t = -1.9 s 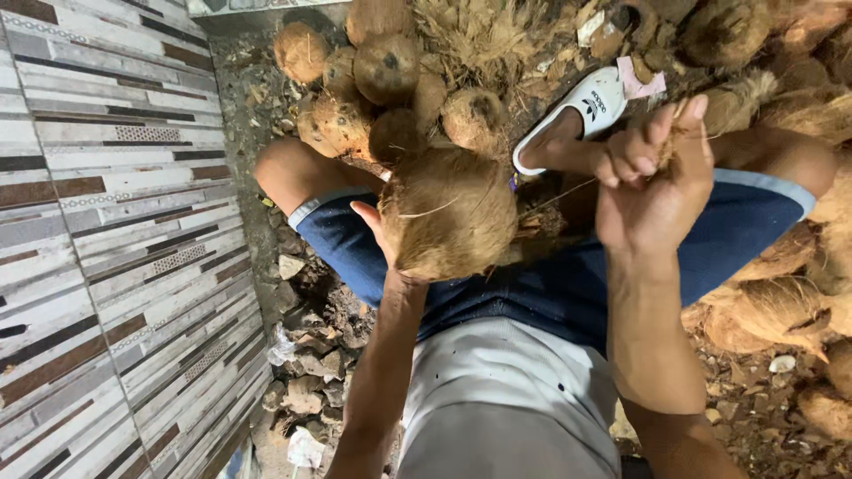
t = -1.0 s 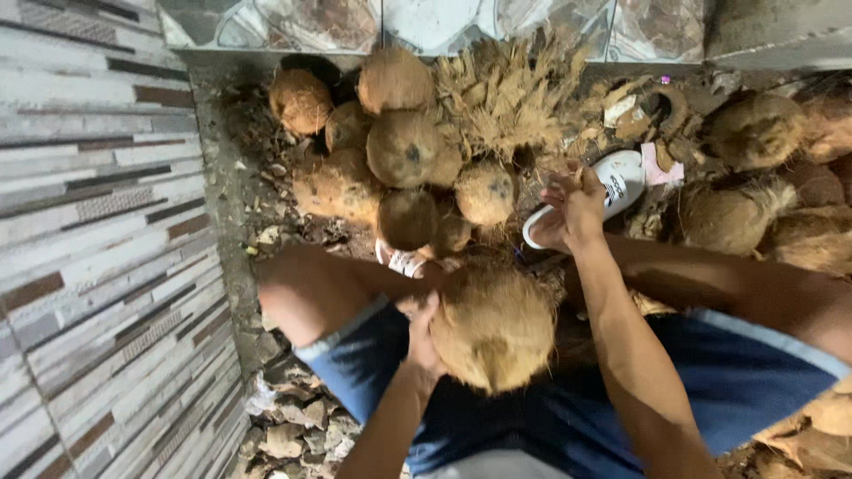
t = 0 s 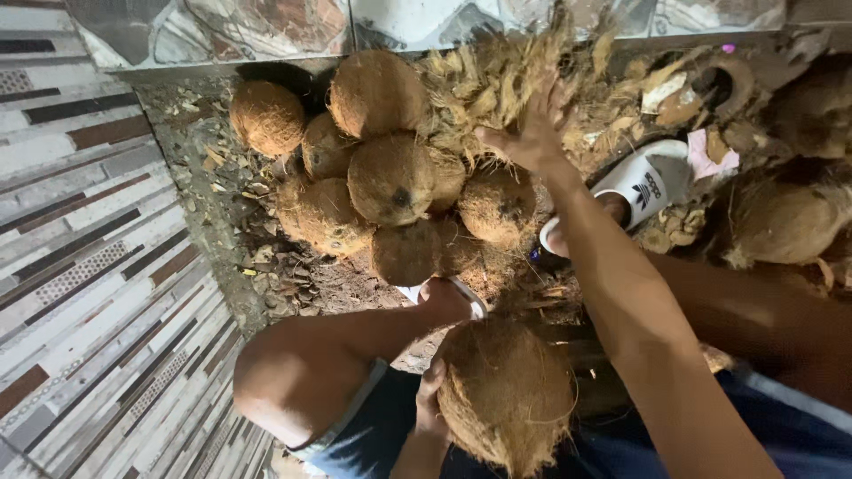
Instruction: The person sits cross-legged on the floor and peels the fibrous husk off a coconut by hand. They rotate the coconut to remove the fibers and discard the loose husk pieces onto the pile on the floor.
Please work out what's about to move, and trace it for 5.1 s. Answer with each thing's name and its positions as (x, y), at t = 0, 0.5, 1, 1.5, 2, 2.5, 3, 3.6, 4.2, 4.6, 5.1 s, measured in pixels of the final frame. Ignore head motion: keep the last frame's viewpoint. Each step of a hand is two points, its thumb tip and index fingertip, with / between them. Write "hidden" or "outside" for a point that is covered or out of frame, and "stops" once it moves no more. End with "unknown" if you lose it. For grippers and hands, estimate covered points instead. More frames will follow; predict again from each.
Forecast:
brown fibrous coconut: (505, 392) (524, 372) (565, 434) (549, 465) outside outside outside outside outside outside outside
left hand: (443, 371)/(471, 330) (465, 364)/(485, 327) (468, 440)/(493, 338) (483, 415)/(494, 345) (495, 430)/(508, 366) (503, 427)/(501, 356) (498, 430)/(506, 364) (493, 426)/(498, 362) outside/(493, 396) outside/(482, 385) outside/(491, 397)
right hand: (477, 133)/(553, 77) (603, 325)/(585, 231) outside/(644, 419) outside outside outside outside outside outside outside outside

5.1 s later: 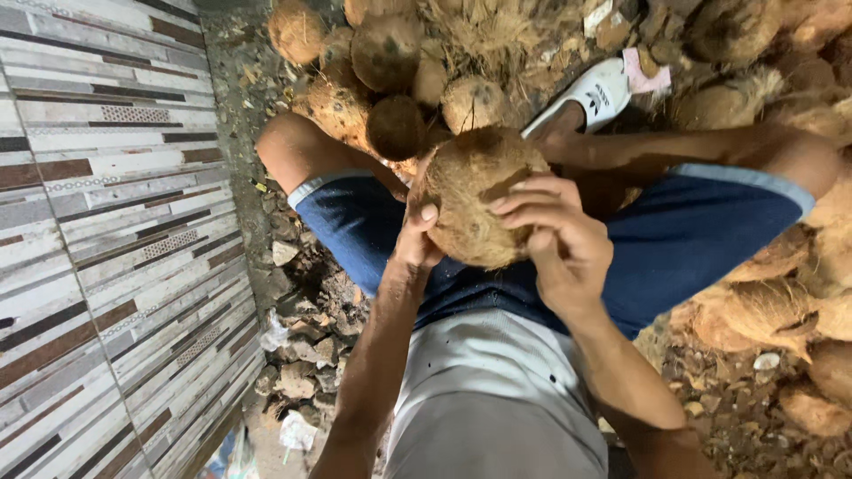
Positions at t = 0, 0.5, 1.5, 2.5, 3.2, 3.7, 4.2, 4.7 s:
brown fibrous coconut: (483, 197) (487, 205) (455, 199) (437, 194) (441, 189) (441, 173) (448, 151) (478, 163)
tuft of coconut husk fiber: hidden hidden (519, 207) (529, 75) outside hidden hidden hidden
left hand: (441, 230)/(446, 155) (453, 217)/(457, 156) (366, 178)/(432, 155) (361, 150)/(400, 145) (380, 168)/(400, 165) (385, 146)/(421, 137) (390, 118)/(418, 118) (388, 202)/(401, 115)
right hand: (532, 244)/(502, 230) (545, 199)/(518, 229) (526, 197)/(519, 222) (524, 83)/(534, 65) outside (454, 7)/outside (542, 87)/(560, 20) (462, 253)/(560, 140)

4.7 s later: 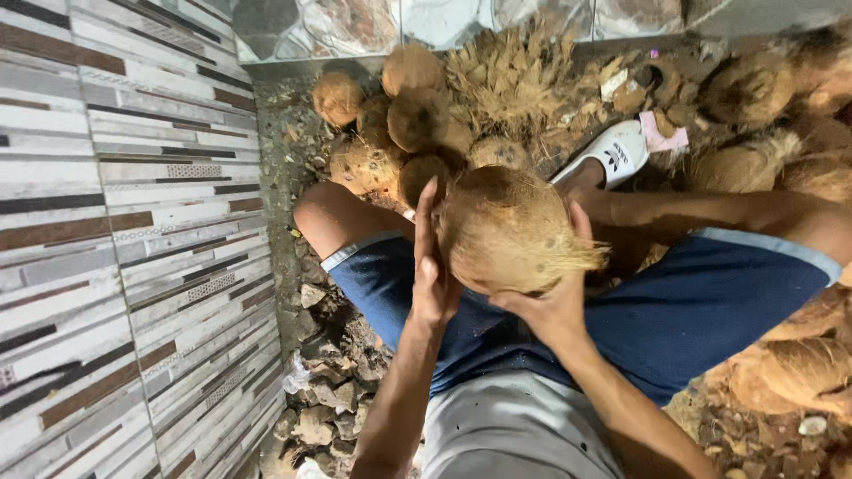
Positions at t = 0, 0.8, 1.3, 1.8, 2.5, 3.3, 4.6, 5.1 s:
brown fibrous coconut: (507, 230) (516, 295) (490, 252) (505, 262) (496, 258) (534, 286) (519, 275) (517, 276)
left hand: (426, 268)/(437, 186) (443, 243)/(498, 247) (418, 248)/(456, 231) (447, 261)/(445, 228) (434, 262)/(441, 235) (425, 258)/(484, 225) (499, 262)/(468, 227) (507, 259)/(470, 224)
right hand: (492, 312)/(583, 207) (549, 370)/(541, 247) (561, 321)/(563, 247) (619, 272)/(574, 282) (586, 284)/(562, 242) (565, 328)/(549, 306) (535, 298)/(553, 283) (527, 297)/(542, 290)

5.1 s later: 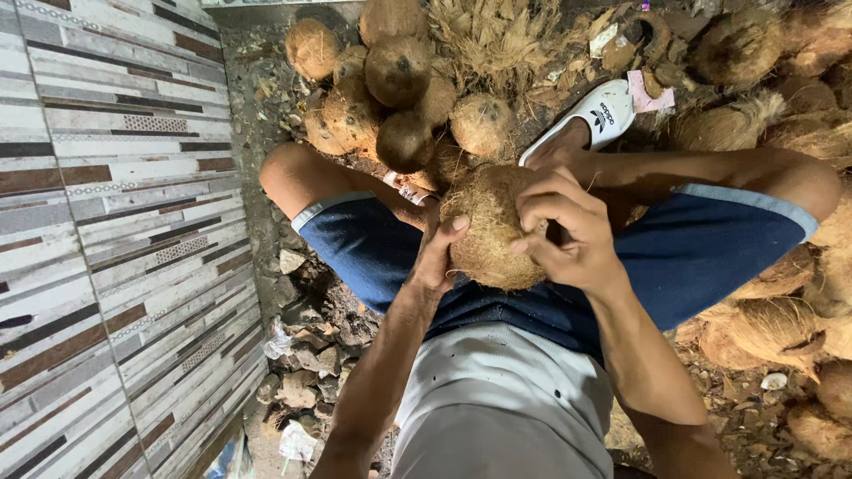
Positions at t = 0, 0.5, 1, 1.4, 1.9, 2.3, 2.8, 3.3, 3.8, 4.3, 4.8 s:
brown fibrous coconut: (498, 226) (498, 219) (496, 215) (502, 222) (504, 225) (503, 225) (501, 221) (500, 216) (465, 195) (475, 181) (479, 186)
tuft of coconut husk fiber: hidden hidden hidden hidden hidden hidden (533, 193) (569, 177) (569, 148) (545, 106) (516, 41)
left hand: (488, 209)/(451, 178) (468, 204)/(439, 186) (461, 201)/(437, 186) (474, 213)/(446, 185) (476, 210)/(449, 182) (480, 204)/(458, 181) (487, 194)/(453, 173) (478, 203)/(447, 179) (421, 179)/(429, 160) (437, 168)/(445, 150) (450, 172)/(457, 170)
right hand: (507, 244)/(522, 237) (507, 213)/(513, 193) (513, 206)/(510, 190) (511, 238)/(522, 220) (514, 236)/(526, 229) (526, 201)/(538, 202) (528, 178)/(521, 191) (592, 149)/(582, 158) (593, 123)/(575, 121) (534, 112)/(535, 103) (518, 49)/(520, 40)

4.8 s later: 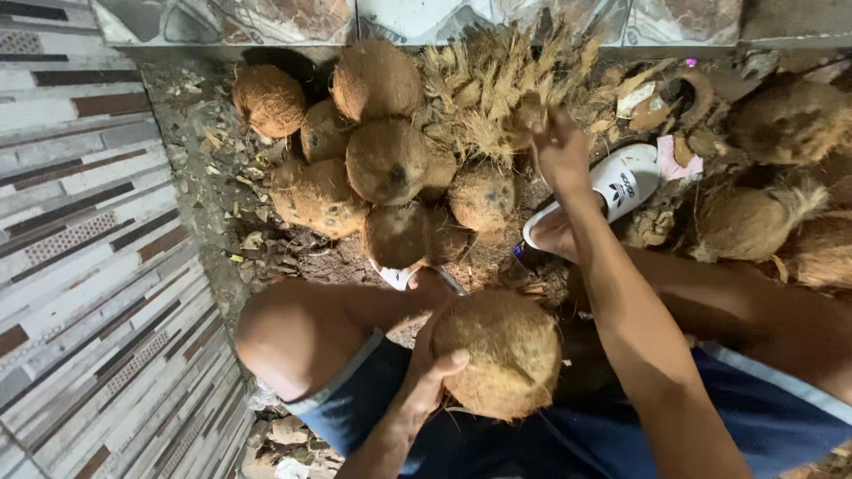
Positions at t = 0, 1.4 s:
brown fibrous coconut: (497, 354) (519, 351)
left hand: (466, 362)/(465, 300) (420, 329)/(458, 284)
right hand: (536, 131)/(539, 113) (585, 391)/(569, 290)

